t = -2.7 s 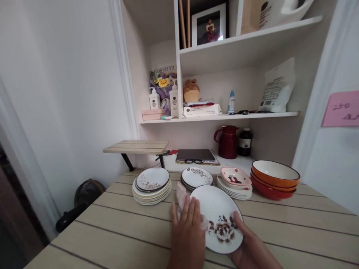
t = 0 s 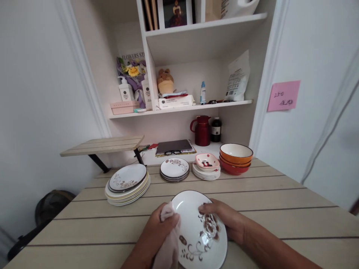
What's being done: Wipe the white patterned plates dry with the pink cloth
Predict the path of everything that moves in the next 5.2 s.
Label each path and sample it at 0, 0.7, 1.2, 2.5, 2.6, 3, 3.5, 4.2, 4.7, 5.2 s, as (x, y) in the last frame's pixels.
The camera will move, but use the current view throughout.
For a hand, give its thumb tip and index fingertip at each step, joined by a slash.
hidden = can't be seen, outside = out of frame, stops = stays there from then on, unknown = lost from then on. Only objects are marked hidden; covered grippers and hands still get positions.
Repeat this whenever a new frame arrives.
white plate with brown floral pattern: (197, 230) (186, 210) (195, 216) (187, 214) (188, 214) (201, 222) (193, 216) (189, 204) (203, 213) (195, 213)
pink cloth: (169, 239) (172, 232) (177, 235) (171, 238) (171, 238) (179, 245) (173, 242) (181, 235) (190, 242) (180, 243)
left hand: (181, 214)/(179, 211) (171, 205)/(171, 204) (183, 213)/(182, 210) (168, 204)/(168, 202) (169, 204)/(170, 203) (187, 216)/(185, 208) (179, 208)/(180, 211) (182, 208)/(181, 207) (194, 226)/(188, 222) (180, 208)/(181, 212)
right hand: (199, 211)/(191, 209) (195, 205)/(190, 197) (200, 199)/(194, 189) (195, 207)/(195, 189) (197, 201)/(200, 187) (204, 199)/(199, 185) (204, 196)/(196, 185) (204, 194)/(200, 185) (212, 189)/(203, 177) (207, 192)/(201, 180)

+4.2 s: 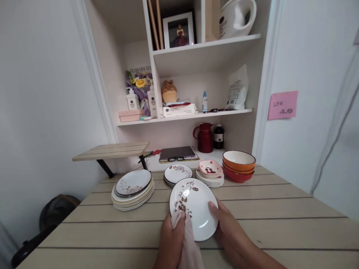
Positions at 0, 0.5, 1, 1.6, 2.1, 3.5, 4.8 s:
white plate with brown floral pattern: (194, 209) (208, 219) (200, 218) (196, 207) (208, 221) (209, 223) (205, 217)
pink cloth: (187, 241) (195, 248) (185, 248) (189, 248) (193, 255) stops
left hand: (187, 212)/(186, 213) (199, 232)/(193, 228) (186, 212)/(186, 218) (189, 216)/(189, 216) (195, 223)/(194, 223) (196, 225)/(194, 229) (196, 228)/(192, 232)
right hand: (209, 200)/(204, 191) (216, 194)/(207, 182) (211, 197)/(205, 185) (207, 201)/(206, 192) (214, 202)/(205, 189) (215, 210)/(207, 205) (215, 206)/(205, 190)

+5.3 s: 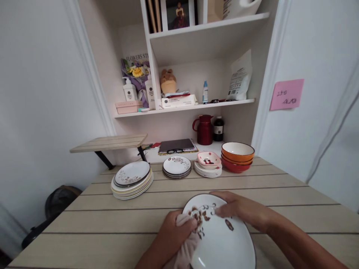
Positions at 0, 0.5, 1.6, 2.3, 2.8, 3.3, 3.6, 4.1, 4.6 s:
white plate with brown floral pattern: (219, 235) (211, 231) (196, 198) (192, 206) (191, 207) (191, 203) (192, 201) (190, 205) (196, 194)
pink cloth: (186, 243) (177, 241) (169, 231) (184, 226) (192, 212) (198, 201) (195, 191) (198, 194) (189, 192)
left hand: (194, 220)/(188, 218) (188, 209)/(185, 216) (165, 197)/(164, 195) (188, 237)/(186, 204) unknown
right hand: (218, 214)/(202, 199) (207, 188)/(197, 195) (204, 193)/(199, 191) (202, 191)/(191, 195) (203, 190)/(190, 195) (204, 187)/(190, 201) (205, 184)/(190, 191) (204, 186)/(189, 191) (211, 183)/(193, 185)

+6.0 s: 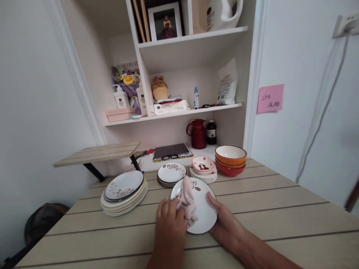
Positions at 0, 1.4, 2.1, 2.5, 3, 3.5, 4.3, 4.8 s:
white plate with brown floral pattern: (194, 205) (192, 207) (189, 219) (184, 229) (191, 209) (189, 225) (189, 212) (190, 214)
pink cloth: (187, 202) (187, 215) (180, 204) (198, 221) (192, 212) (185, 204) (203, 219) (190, 215)
left hand: (182, 216)/(185, 213) (183, 215)/(184, 212) (174, 210)/(177, 204) (194, 224)/(198, 217) (185, 216)/(189, 206) (177, 209)/(181, 197) (197, 221)/(200, 215) (184, 217)/(185, 215)
right hand: (206, 193)/(191, 196) (204, 194)/(191, 197) (201, 197)/(187, 203) (197, 202)/(185, 208) (203, 195)/(189, 198) (199, 199)/(185, 204) (202, 195)/(187, 199) (202, 195)/(186, 201)

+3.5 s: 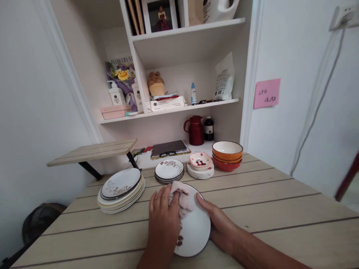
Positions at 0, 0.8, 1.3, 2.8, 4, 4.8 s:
white plate with brown floral pattern: (185, 220) (185, 207) (186, 209) (186, 205) (188, 202) (185, 207)
pink cloth: (182, 200) (199, 214) (187, 210) (189, 212) (190, 206) (194, 229)
left hand: (173, 205)/(178, 193) (193, 216)/(197, 209) (180, 212)/(182, 210) (183, 212)/(187, 210) (178, 219)/(190, 202) (189, 221)/(192, 215)
right hand: (196, 194)/(182, 200) (199, 190)/(184, 195) (199, 190)/(183, 197) (199, 190)/(184, 195) (201, 186)/(184, 192) (198, 190)/(182, 195)

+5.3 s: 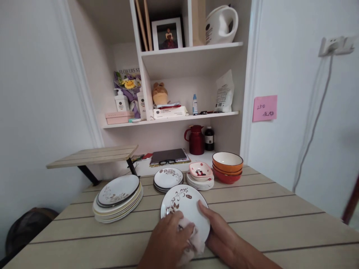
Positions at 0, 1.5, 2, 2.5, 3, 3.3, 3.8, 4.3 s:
white plate with brown floral pattern: (185, 218) (185, 219) (181, 228) (187, 216) (184, 221) (180, 228) (179, 236) (187, 217)
pink cloth: (190, 241) hidden (173, 222) (181, 221) (189, 237) (188, 231) (189, 234) (178, 226)
right hand: (199, 202)/(183, 206) (197, 200)/(186, 205) (194, 204)/(182, 210) (201, 200)/(186, 204) (199, 201)/(183, 208) (194, 208)/(180, 214) (196, 206)/(177, 215) (201, 200)/(185, 205)

